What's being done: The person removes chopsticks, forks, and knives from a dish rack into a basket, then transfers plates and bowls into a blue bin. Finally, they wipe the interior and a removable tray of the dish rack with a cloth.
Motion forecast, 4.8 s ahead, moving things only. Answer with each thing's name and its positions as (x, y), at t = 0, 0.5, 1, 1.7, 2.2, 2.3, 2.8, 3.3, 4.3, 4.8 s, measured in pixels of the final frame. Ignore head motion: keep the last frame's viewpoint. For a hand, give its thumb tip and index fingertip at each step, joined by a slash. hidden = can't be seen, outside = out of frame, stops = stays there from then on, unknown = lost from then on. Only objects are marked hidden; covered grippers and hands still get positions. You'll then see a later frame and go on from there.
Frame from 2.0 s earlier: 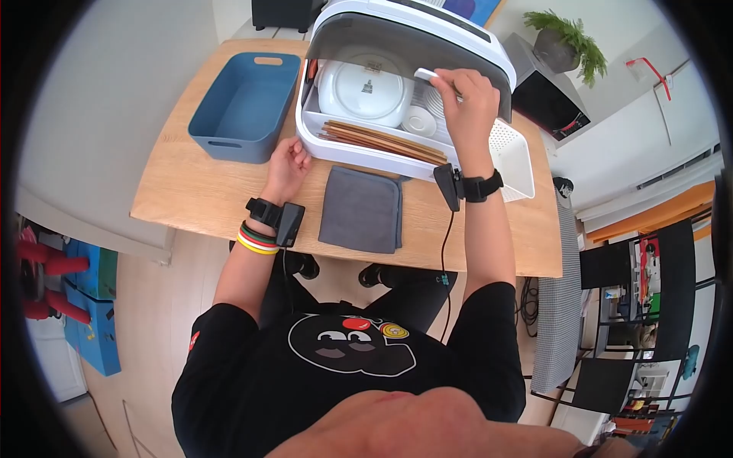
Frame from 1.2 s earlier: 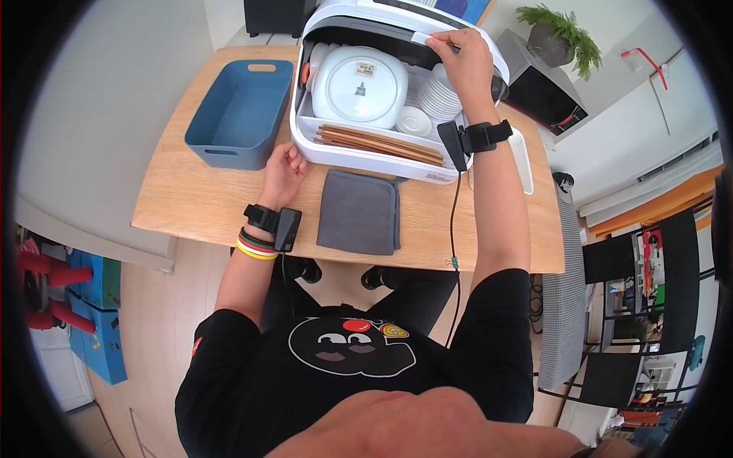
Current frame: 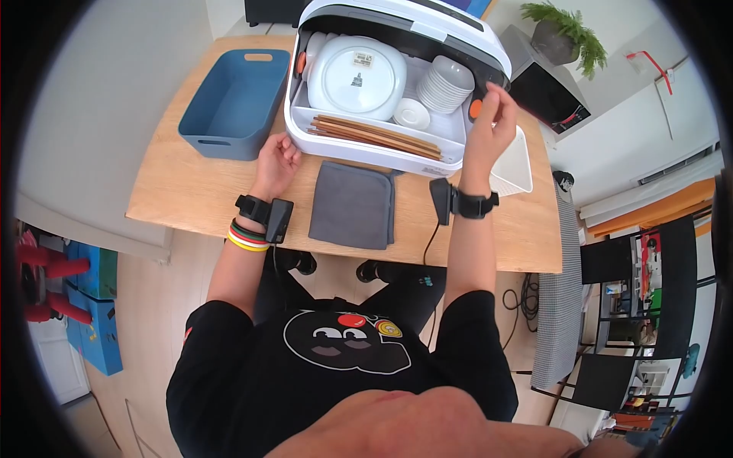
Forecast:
right hand: (492, 94)/(487, 88) (477, 154)/(470, 150) (454, 154)/(450, 152) (452, 154)/(448, 151) (452, 153)/(448, 151) (452, 153)/(447, 151) (452, 153)/(447, 151) (428, 143)/(429, 141) (395, 139)/(405, 135) (395, 139)/(404, 141)

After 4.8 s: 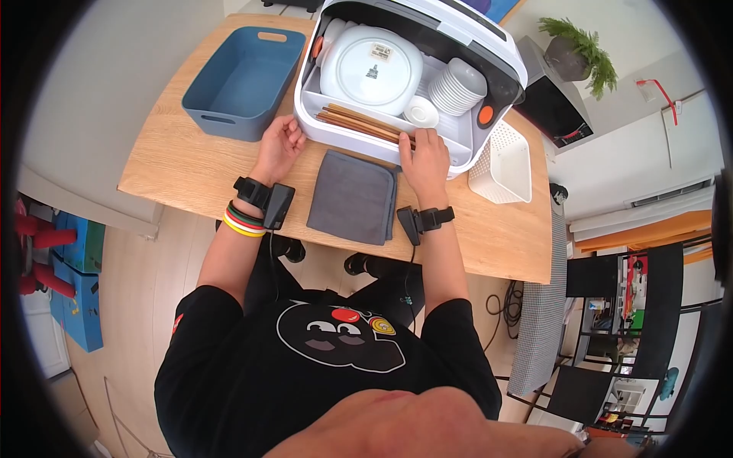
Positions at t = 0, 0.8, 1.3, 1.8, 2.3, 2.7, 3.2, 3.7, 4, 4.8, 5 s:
bunch of mixed light and dark chopsticks: (376, 127) (376, 127) (374, 128) (374, 123) (386, 109) (467, 104) (442, 113) (434, 105) stops
left hand: (289, 115)/(289, 129) (289, 114)/(289, 129) (289, 114)/(289, 130) (290, 114)/(289, 129) (330, 111)/(326, 128) (413, 168)/(424, 131) (401, 187)/(408, 156) (410, 166)/(414, 170) (405, 156)/(408, 169) (405, 154)/(413, 159) (400, 159)/(408, 155)
right hand: (404, 136)/(413, 139) (392, 138)/(416, 142) (387, 144)/(416, 144) (386, 145)/(413, 145) (397, 138)/(425, 139) (434, 126)/(424, 138) (410, 132)/(402, 147) (406, 133)/(397, 141) (406, 132)/(393, 141) (405, 141)/(432, 129) (392, 143)/(409, 134)

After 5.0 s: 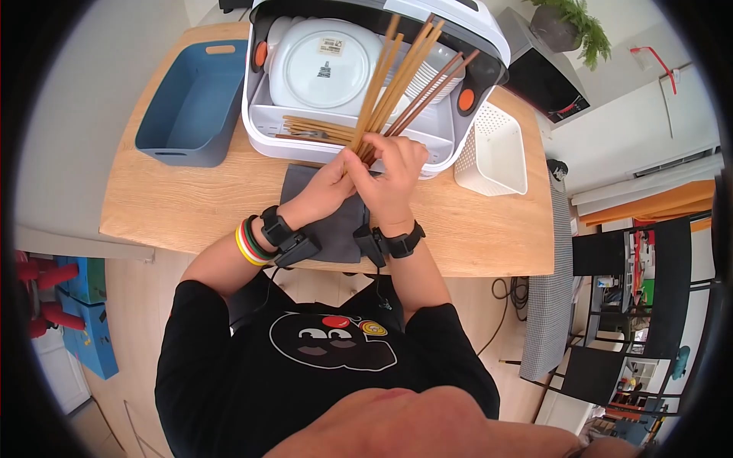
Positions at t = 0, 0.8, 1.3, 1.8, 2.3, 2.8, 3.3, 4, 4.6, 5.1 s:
bunch of mixed light and dark chopsticks: (396, 94) (402, 95) (404, 97) (403, 95) (402, 95) (403, 96) (404, 94) (398, 91) (405, 93) (425, 114)
pair of light wooden chopsticks: hidden (429, 127) (529, 183) (505, 143) (487, 158) (486, 166) (489, 173) stops
left hand: (364, 169)/(376, 161) (360, 163)/(368, 146) (363, 160)/(374, 159) (363, 161)/(369, 166) (363, 160)/(363, 170) (363, 161)/(365, 168) (364, 160)/(369, 165) (363, 158)/(371, 166) (363, 160)/(374, 156) (359, 163)/(369, 152)
right hand: (349, 154)/(366, 141) (356, 155)/(358, 157) (501, 168)/(489, 151) (516, 181)/(523, 164) (497, 169)/(496, 165) (489, 171)/(499, 167) (484, 161)/(490, 159) (444, 145)/(446, 138) (366, 160)/(378, 154) (351, 165)/(368, 158)

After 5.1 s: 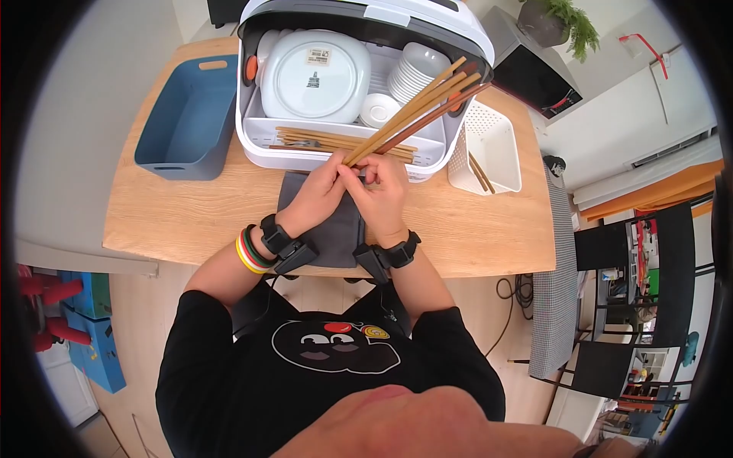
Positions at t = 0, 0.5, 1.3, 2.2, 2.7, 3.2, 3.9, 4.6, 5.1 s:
bunch of mixed light and dark chopsticks: (412, 117) (415, 115) (401, 115) (395, 106) (395, 105) (400, 112) (406, 117) (396, 104) (374, 91)
pair of light wooden chopsticks: hidden (430, 137) (441, 159) (435, 157) (566, 164) (493, 155) (481, 164) stops
left hand: (350, 169)/(360, 158) (354, 172)/(353, 167) (353, 167)/(362, 162) (349, 161)/(360, 160) (350, 160)/(362, 160) (353, 162)/(365, 167) (356, 167)/(369, 172) (352, 161)/(367, 168) (345, 155)/(363, 149)
right hand: (342, 171)/(358, 164) (350, 163)/(363, 174) (397, 158)/(391, 155) (388, 160)/(380, 158) (515, 172)/(504, 162) (519, 179)/(518, 170) (490, 159)/(490, 161) (469, 139)/(459, 133) (379, 153)/(357, 138)

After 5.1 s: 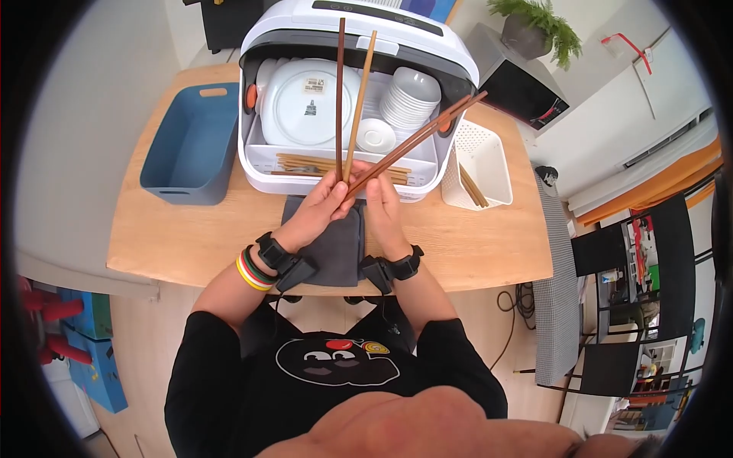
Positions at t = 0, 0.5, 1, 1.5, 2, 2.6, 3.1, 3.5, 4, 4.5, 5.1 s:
bunch of mixed light and dark chopsticks: (369, 119) (369, 126) (385, 126) (400, 136) (406, 139) (411, 138) (388, 129) (408, 148) (404, 139) (394, 128) (394, 127)
pair of dark brown chopsticks: hidden hidden hidden hidden hidden (426, 169) (449, 150) (437, 150) (445, 148) (506, 196) (560, 145)
left hand: (344, 181)/(361, 174) (345, 181)/(366, 172) (356, 194)/(367, 177) (353, 193)/(358, 186) (350, 195)/(353, 185) (352, 195)/(350, 190) (351, 190)/(356, 201) (358, 204)/(367, 211) (355, 200)/(366, 205) (347, 190)/(358, 197) (343, 186)/(353, 195)
right hand: (376, 178)/(355, 164) (366, 178)/(357, 173) (366, 175)/(365, 179) (368, 178)/(370, 175) (361, 179)/(367, 175) (385, 176)/(379, 175) (412, 172)/(401, 170) (405, 171)/(388, 177) (380, 173)/(359, 176) (433, 186)/(418, 186) (535, 199)/(536, 190)

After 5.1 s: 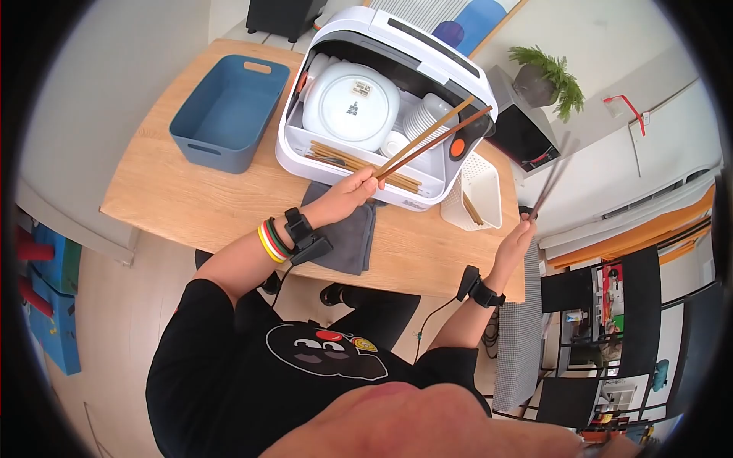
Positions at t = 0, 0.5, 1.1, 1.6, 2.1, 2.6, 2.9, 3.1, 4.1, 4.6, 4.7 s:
bunch of mixed light and dark chopsticks: (429, 141) (431, 145) (432, 147) (431, 147) (429, 144) (416, 128) (399, 119) (391, 121) (374, 113) stops
pair of dark brown chopsticks: (551, 181) (480, 199) (475, 203) stops
right hand: (524, 222)/(524, 216) (493, 225)/(496, 219) (487, 215)/(485, 216) (489, 208)/(477, 210) (487, 209)/(479, 209) (491, 211)/(491, 209) (457, 193)/(457, 189) (407, 178)/(406, 175) (393, 173)/(399, 180) (387, 173)/(400, 183) (385, 174)/(402, 184)

